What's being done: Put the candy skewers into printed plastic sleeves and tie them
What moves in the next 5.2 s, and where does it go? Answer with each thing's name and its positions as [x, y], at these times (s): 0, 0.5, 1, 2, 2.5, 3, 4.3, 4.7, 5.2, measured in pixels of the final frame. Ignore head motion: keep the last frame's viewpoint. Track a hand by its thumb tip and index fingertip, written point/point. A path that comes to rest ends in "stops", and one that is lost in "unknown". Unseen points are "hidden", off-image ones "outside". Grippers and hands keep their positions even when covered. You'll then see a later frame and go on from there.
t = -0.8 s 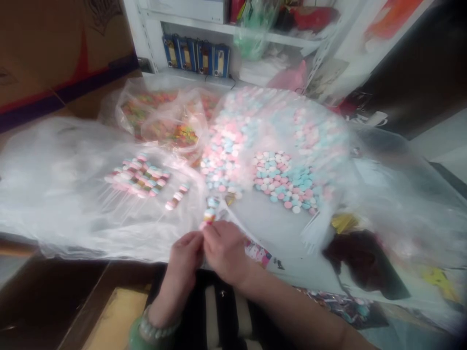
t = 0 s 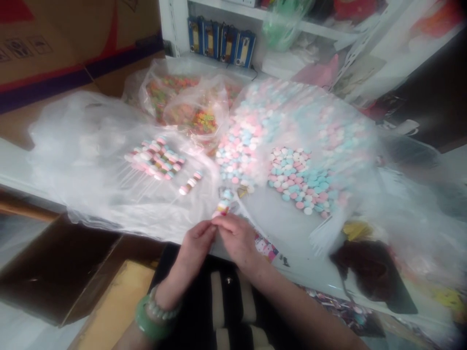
sleeved candy skewer with blue top: [223, 204] [217, 203] [242, 250] [169, 264] hidden hidden hidden hidden hidden
pastel candy skewer: [191, 183] [191, 183] [191, 183] [191, 183] [191, 183] [187, 182] [267, 207] [264, 193] [223, 192]
printed clear plastic sleeve: hidden hidden hidden hidden hidden hidden [249, 224] [251, 218] [217, 215]
gold twist tie: hidden [209, 221] [202, 231] [185, 258] hidden hidden hidden hidden hidden
left hand: [219, 227]/[219, 228] [212, 220]/[208, 234] [220, 253]/[216, 265] [175, 278]/[177, 272] unknown
right hand: [220, 222]/[208, 225] [214, 225]/[218, 225] [217, 250]/[224, 254] [178, 249]/[182, 262] [218, 230]/[215, 238] [202, 229]/[198, 232] [271, 226]/[271, 234] [259, 215]/[260, 217] [224, 218]/[227, 218]

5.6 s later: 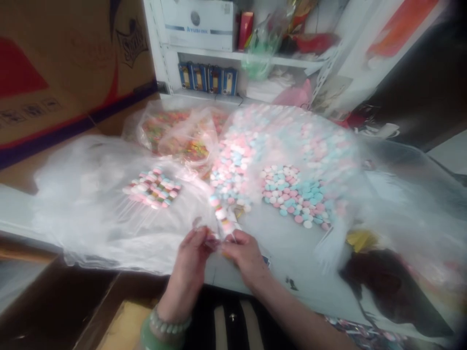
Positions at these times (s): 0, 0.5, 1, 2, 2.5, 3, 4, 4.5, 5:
pastel candy skewer: [220, 214] [217, 210] [217, 204] [207, 241] [205, 241] [210, 238] [213, 240] stops
printed clear plastic sleeve: [207, 236] [200, 232] [191, 228] [177, 229] [180, 229] [186, 228] [190, 223] stops
left hand: [210, 227]/[207, 229] [200, 224]/[205, 227] [186, 225]/[188, 224] [168, 221]/[169, 219] [177, 224]/[180, 222] [182, 223]/[185, 222] [200, 225]/[200, 227] [207, 227]/[208, 232] [200, 228]/[208, 228]
right hand: [221, 246]/[228, 249] [217, 243]/[224, 247] [227, 224]/[227, 236] [240, 253]/[229, 253] [230, 257]/[222, 262] [232, 255]/[225, 261] [239, 253]/[231, 263] [230, 264]/[233, 270] [230, 261]/[233, 268]

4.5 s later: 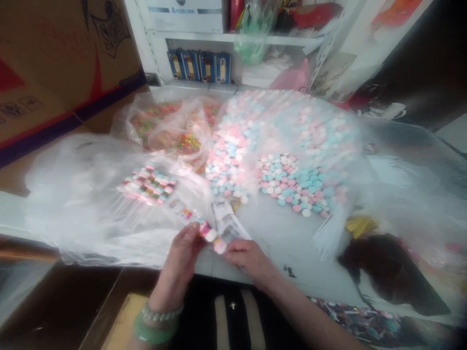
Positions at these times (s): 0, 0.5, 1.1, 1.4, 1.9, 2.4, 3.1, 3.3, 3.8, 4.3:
pastel candy skewer: [210, 234] [209, 234] [208, 226] [209, 226] [208, 225] [207, 225] [207, 225] stops
left hand: [201, 222]/[202, 226] [195, 223]/[203, 223] [195, 214]/[205, 213] [197, 213]/[206, 214] [193, 215]/[201, 216] [196, 216]/[204, 217] [202, 216]/[205, 213] [196, 213]/[200, 211] stops
right hand: [225, 257]/[229, 263] [226, 254]/[230, 260] [230, 241]/[227, 253] [223, 247]/[226, 248] [229, 243]/[231, 243] [222, 244]/[224, 254] [225, 244]/[224, 252] [225, 242]/[224, 253] [227, 244]/[222, 253] [225, 247]/[224, 257]

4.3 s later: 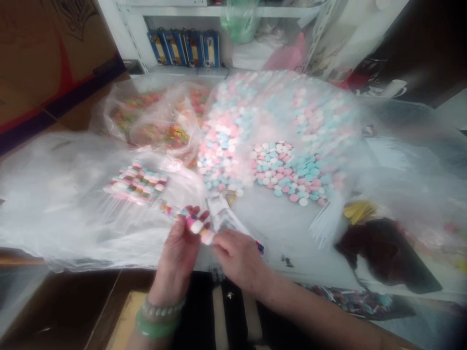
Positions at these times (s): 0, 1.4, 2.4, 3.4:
pastel candy skewer: [196, 226] [196, 220] [183, 214] [175, 210]
printed clear plastic sleeve: [173, 212] [185, 212] [183, 214] [175, 210]
left hand: [183, 214]/[190, 210] [192, 210]/[203, 214] [209, 226]/[214, 221] [188, 228]/[191, 236]
right hand: [219, 244]/[218, 255] [214, 239]/[214, 247] [217, 233]/[211, 242] [230, 266]/[228, 265]

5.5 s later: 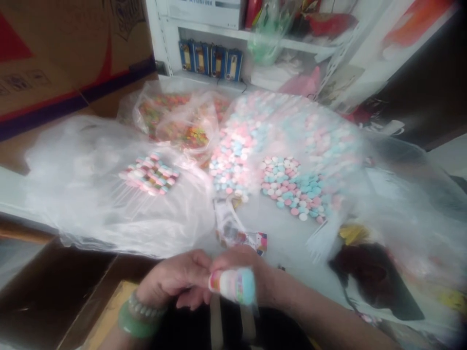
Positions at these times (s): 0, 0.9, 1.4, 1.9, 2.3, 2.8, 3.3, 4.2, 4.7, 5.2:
pastel candy skewer: [232, 285] [191, 250] hidden hidden hidden hidden hidden hidden hidden hidden
printed clear plastic sleeve: [232, 285] [191, 250] hidden hidden hidden hidden hidden hidden hidden hidden
printed clear plastic sleeve: hidden hidden [230, 234] [240, 230] [184, 229] [109, 249] [130, 238] [132, 226] [133, 228] [138, 228]
pink, blue and green candy skewer: hidden hidden hidden hidden hidden hidden [184, 184] [178, 228] [177, 236] [181, 239]
left hand: [217, 281]/[207, 303] [197, 263]/[202, 254] unknown
right hand: [210, 295]/[217, 287] [200, 237]/[203, 245] [238, 237]/[233, 241] [248, 230]/[249, 232] [196, 235]/[200, 239] [138, 211]/[144, 213] [182, 209]/[179, 202] [214, 245]/[210, 252] [216, 247]/[208, 254] [225, 247]/[212, 250]

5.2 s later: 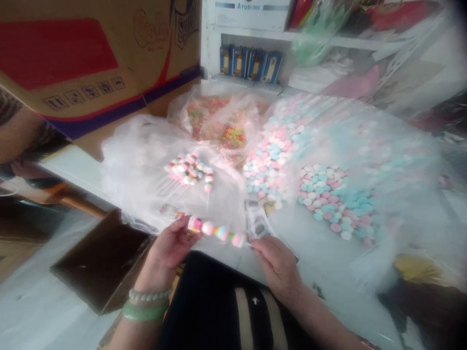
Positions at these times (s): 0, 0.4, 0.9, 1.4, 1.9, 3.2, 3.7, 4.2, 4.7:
printed clear plastic sleeve: [180, 216] [183, 218] [185, 218] [189, 218] [194, 219] [192, 219] [196, 217] [197, 220] [196, 222]
pink, blue and green candy skewer: [220, 232] [221, 233] [225, 232] [224, 237] [230, 233] [237, 233] [237, 230] [235, 231] [234, 235]
left hand: [189, 220]/[187, 217] [195, 219]/[192, 218] [196, 221]/[196, 219] [199, 220]/[198, 218] [203, 221]/[204, 221] [199, 220]/[202, 219] [203, 221]/[206, 219] [204, 222]/[205, 220] [202, 223]/[203, 222]
right hand: [262, 249]/[250, 250] [265, 255]/[251, 254] [261, 248]/[253, 252] [256, 256]/[252, 259] [259, 255]/[256, 254] [266, 257]/[265, 257] [265, 255]/[264, 256] [265, 255]/[262, 256] [272, 259]/[259, 261]

